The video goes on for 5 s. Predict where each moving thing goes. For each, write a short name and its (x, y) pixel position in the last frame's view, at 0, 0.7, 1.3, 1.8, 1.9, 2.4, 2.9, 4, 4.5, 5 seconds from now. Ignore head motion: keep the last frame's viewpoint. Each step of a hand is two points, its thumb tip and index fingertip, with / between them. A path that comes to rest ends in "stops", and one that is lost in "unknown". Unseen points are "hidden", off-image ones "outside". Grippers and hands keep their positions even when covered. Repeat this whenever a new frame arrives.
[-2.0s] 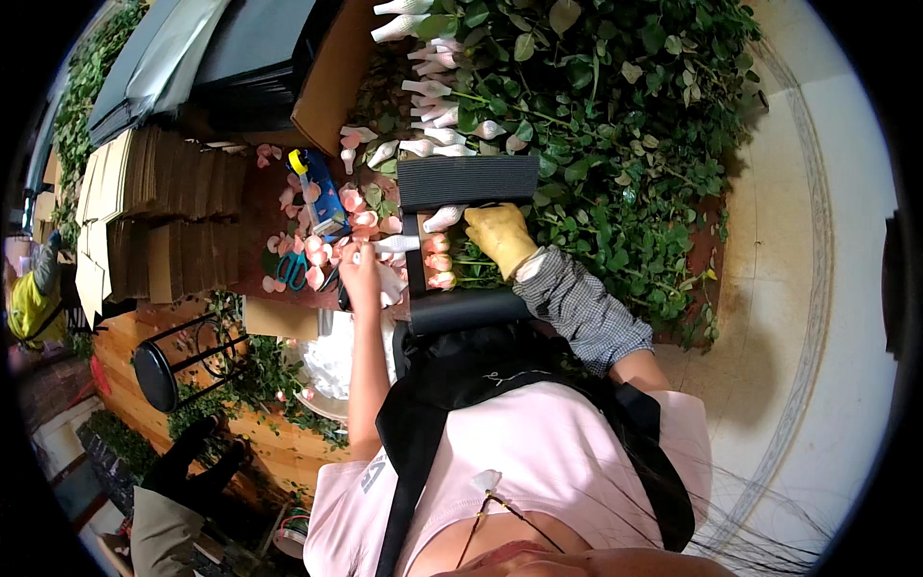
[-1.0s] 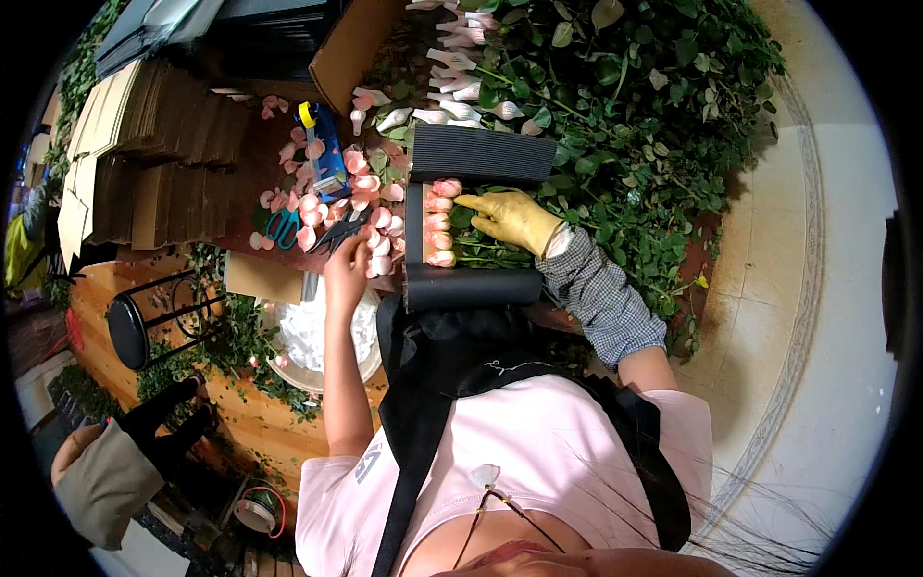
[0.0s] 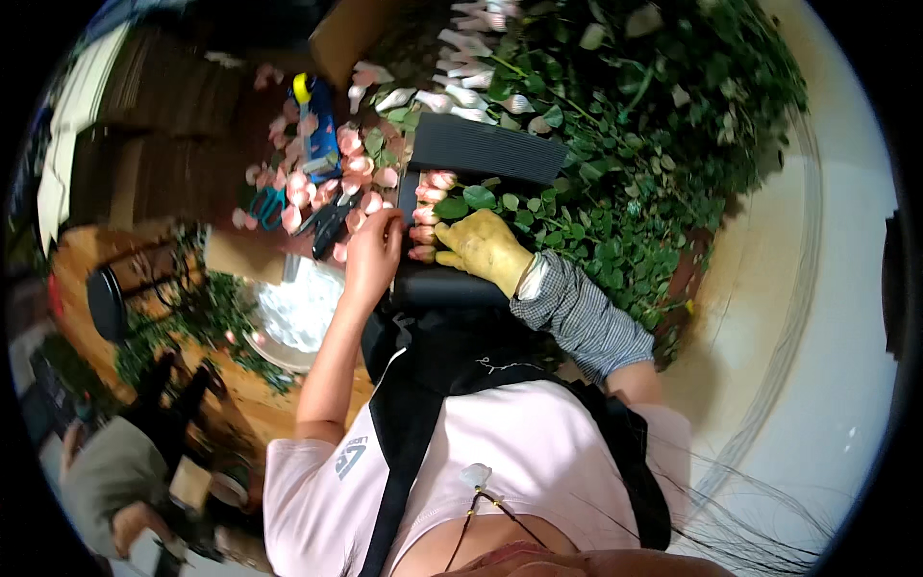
left hand: (403, 223)/(405, 213) (440, 224)/(434, 212) (442, 222)/(441, 212) (417, 206)/(412, 208) (421, 205)/(419, 202) (421, 199)/(419, 201) (438, 212)/(424, 194) (412, 189)/(394, 174) (370, 180)/(371, 170) (146, 189)/(138, 182)
right hand: (446, 259)/(452, 238) (472, 220)/(473, 204) (483, 232)/(472, 221) (472, 225)/(475, 222) (473, 226)/(476, 222) (473, 228)/(474, 219) (469, 209)/(468, 190) (488, 306)/(500, 302) (446, 234)/(448, 178) (450, 230)/(445, 174)

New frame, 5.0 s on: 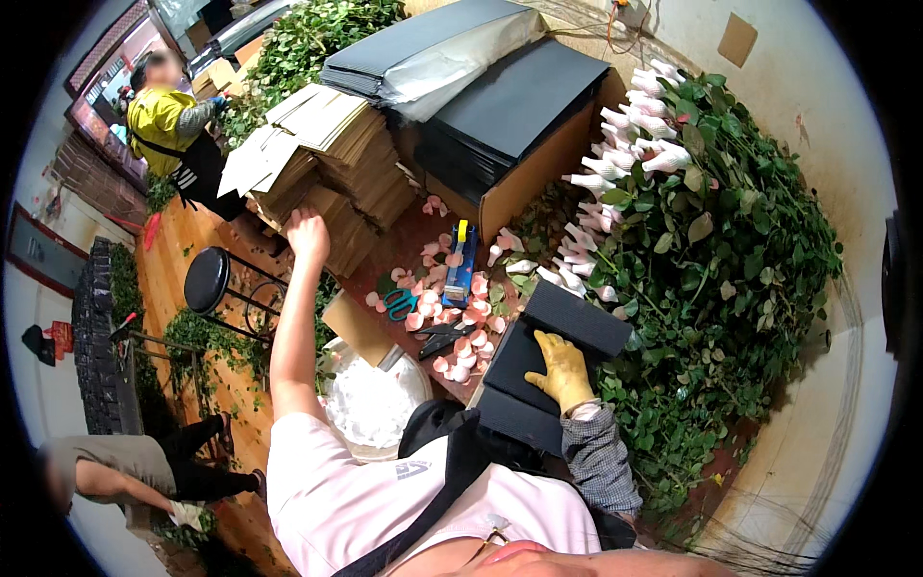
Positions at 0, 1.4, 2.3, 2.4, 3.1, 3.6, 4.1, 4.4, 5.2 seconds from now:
long-stemmed pink rose: hidden hidden hidden hidden (660, 351) (580, 403) (587, 440) stops
left hand: (315, 228)/(311, 218) (518, 347)/(498, 338) (490, 404)/(493, 395) (486, 408)/(493, 394) (505, 430)/(496, 394) (500, 345)/(496, 356) (496, 398)/(514, 384) (497, 397)/(517, 382) (504, 396)/(528, 377)
right hand: (530, 375)/(540, 331) (535, 366)/(544, 333) (600, 407)/(600, 415) (610, 400)/(615, 398) (706, 395)/(713, 376) (635, 454)/(634, 437) (641, 442)/(647, 418) (673, 332)/(683, 316) (616, 462)/(613, 456)

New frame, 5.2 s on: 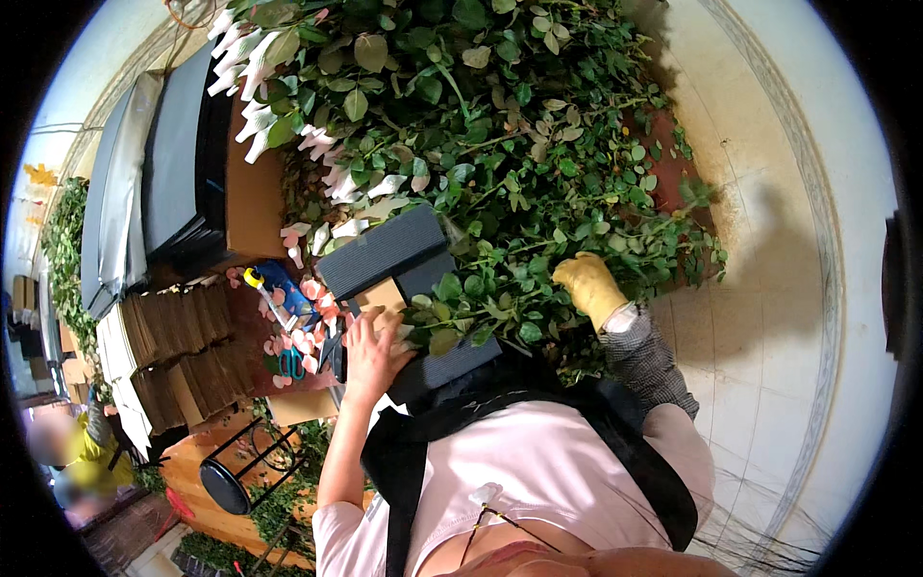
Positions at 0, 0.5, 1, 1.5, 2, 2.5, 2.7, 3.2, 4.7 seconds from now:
long-stemmed pink rose: hidden (491, 166) (444, 211) (506, 278) (493, 287) (498, 287) (484, 292) hidden hidden
left hand: (408, 348)/(402, 319) (401, 347)/(398, 322) (394, 340)/(393, 323) (395, 341)/(391, 325) (403, 333)/(399, 322) (405, 337)/(381, 306) stops
right hand: (567, 280)/(559, 278) (500, 152)/(491, 132) (504, 175)/(506, 180) (532, 278)/(528, 276) (535, 274)/(524, 272) (532, 283)/(524, 266) (498, 268)/(487, 243) (428, 299)/(417, 288) (508, 248)/(504, 244)

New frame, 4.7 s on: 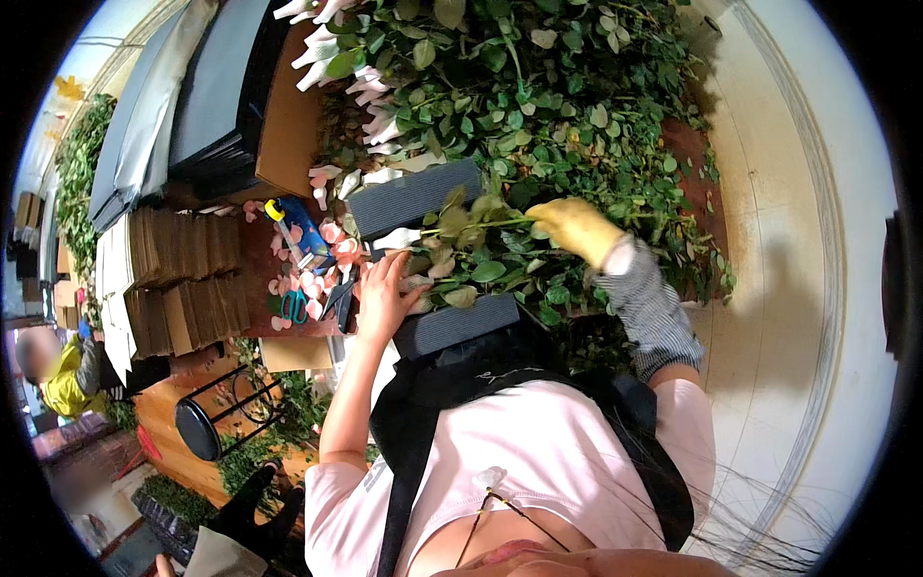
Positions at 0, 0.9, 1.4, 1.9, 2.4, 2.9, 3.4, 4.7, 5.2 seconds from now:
long-stemmed pink rose: (512, 221) (533, 226) (533, 226) hidden hidden hidden hidden hidden hidden
long-stemmed pink rose: hidden (516, 177) (547, 143) (535, 221) (526, 210) (526, 210) (526, 210) (526, 210) (519, 187)
white mesh bud sleeve: hidden hidden (392, 128) (395, 229) stops
left hand: (424, 288)/(406, 254) (418, 287)/(404, 256) (424, 275)/(405, 243) (421, 274)/(409, 240) (411, 275)/(401, 240) (399, 290)/(389, 293) (368, 270)/(368, 278) (392, 244)/(383, 234) (329, 258)/(333, 259)
right hand: (539, 224)/(534, 219) (531, 179)/(524, 170) (637, 167)/(616, 150) (570, 231)/(562, 206) (566, 224)/(567, 202) (427, 284)/(434, 275) (434, 272)/(441, 261) (443, 228)/(444, 223) (449, 224)/(451, 218)

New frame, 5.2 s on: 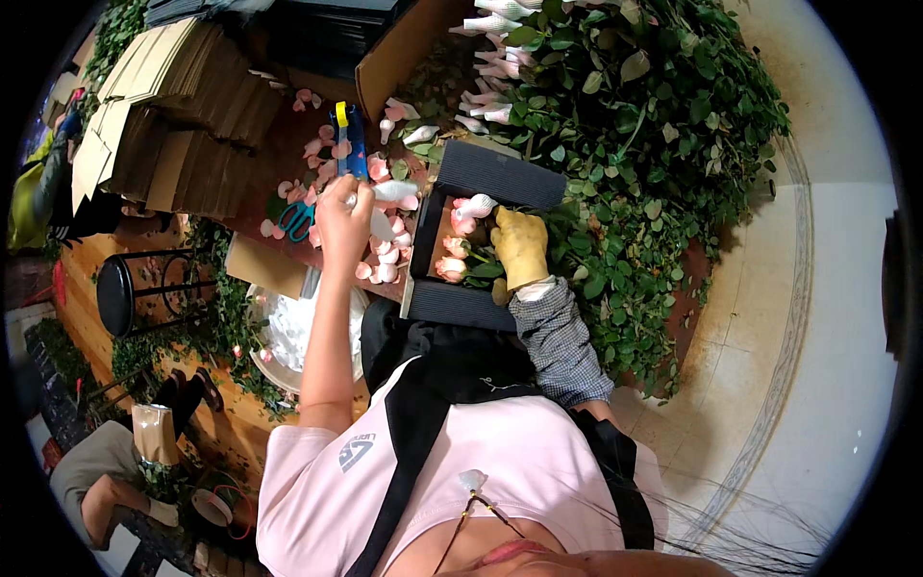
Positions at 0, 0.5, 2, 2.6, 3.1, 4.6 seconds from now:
long-stemmed pink rose: (570, 228) (577, 231) (553, 235) (554, 241) (563, 243) (563, 243)
left hand: (379, 194)/(380, 197) (444, 222)/(443, 217) (431, 235)/(427, 227) (449, 257)/(444, 249) (424, 238)/(416, 240) (443, 224)/(430, 206)
right hand: (496, 226)/(499, 220) (495, 214)/(491, 212) (453, 278)/(465, 265) (470, 233)/(474, 219) (469, 240)/(480, 233) (461, 221)/(466, 205)

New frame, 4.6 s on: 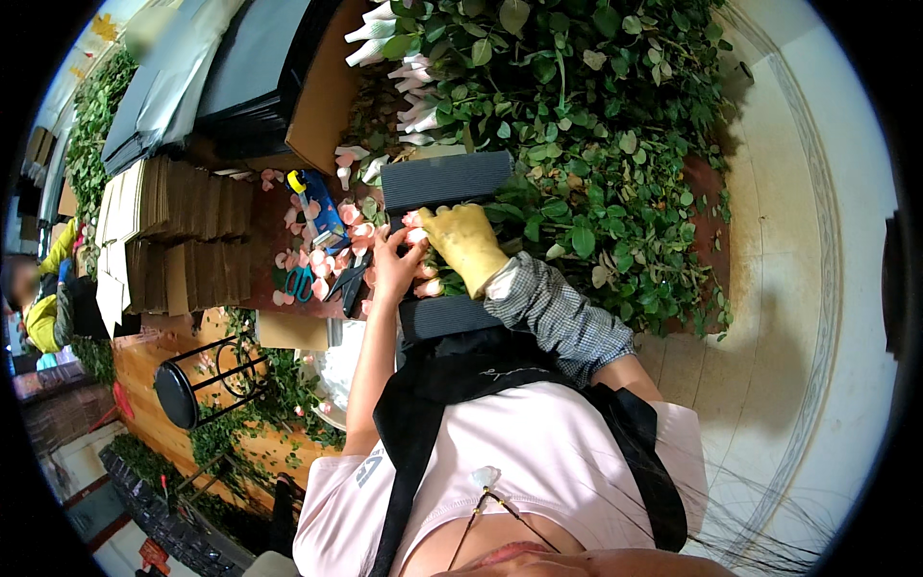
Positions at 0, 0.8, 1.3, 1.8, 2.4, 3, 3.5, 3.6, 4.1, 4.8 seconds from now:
brown cardboard piece: hidden hidden hidden (255, 280) (426, 248) (427, 251) (430, 240) (433, 247) (423, 229) hidden
left hand: (421, 242)/(406, 230) (342, 290)/(337, 282) (198, 290)/(180, 275) (231, 287)/(237, 281) (418, 250)/(389, 229) (436, 283)/(423, 224) (425, 260)/(426, 222) (437, 274)/(428, 223) (430, 286)/(431, 240) (428, 270)/(403, 223)
right hand: (431, 233)/(430, 217) (442, 275)/(445, 260) (448, 287)/(460, 263) (437, 288)/(449, 261) (440, 247)/(449, 244) (452, 342)/(426, 315) (469, 282)/(469, 247) (464, 298)/(470, 284) (440, 228)/(446, 210) (475, 247)/(465, 227)

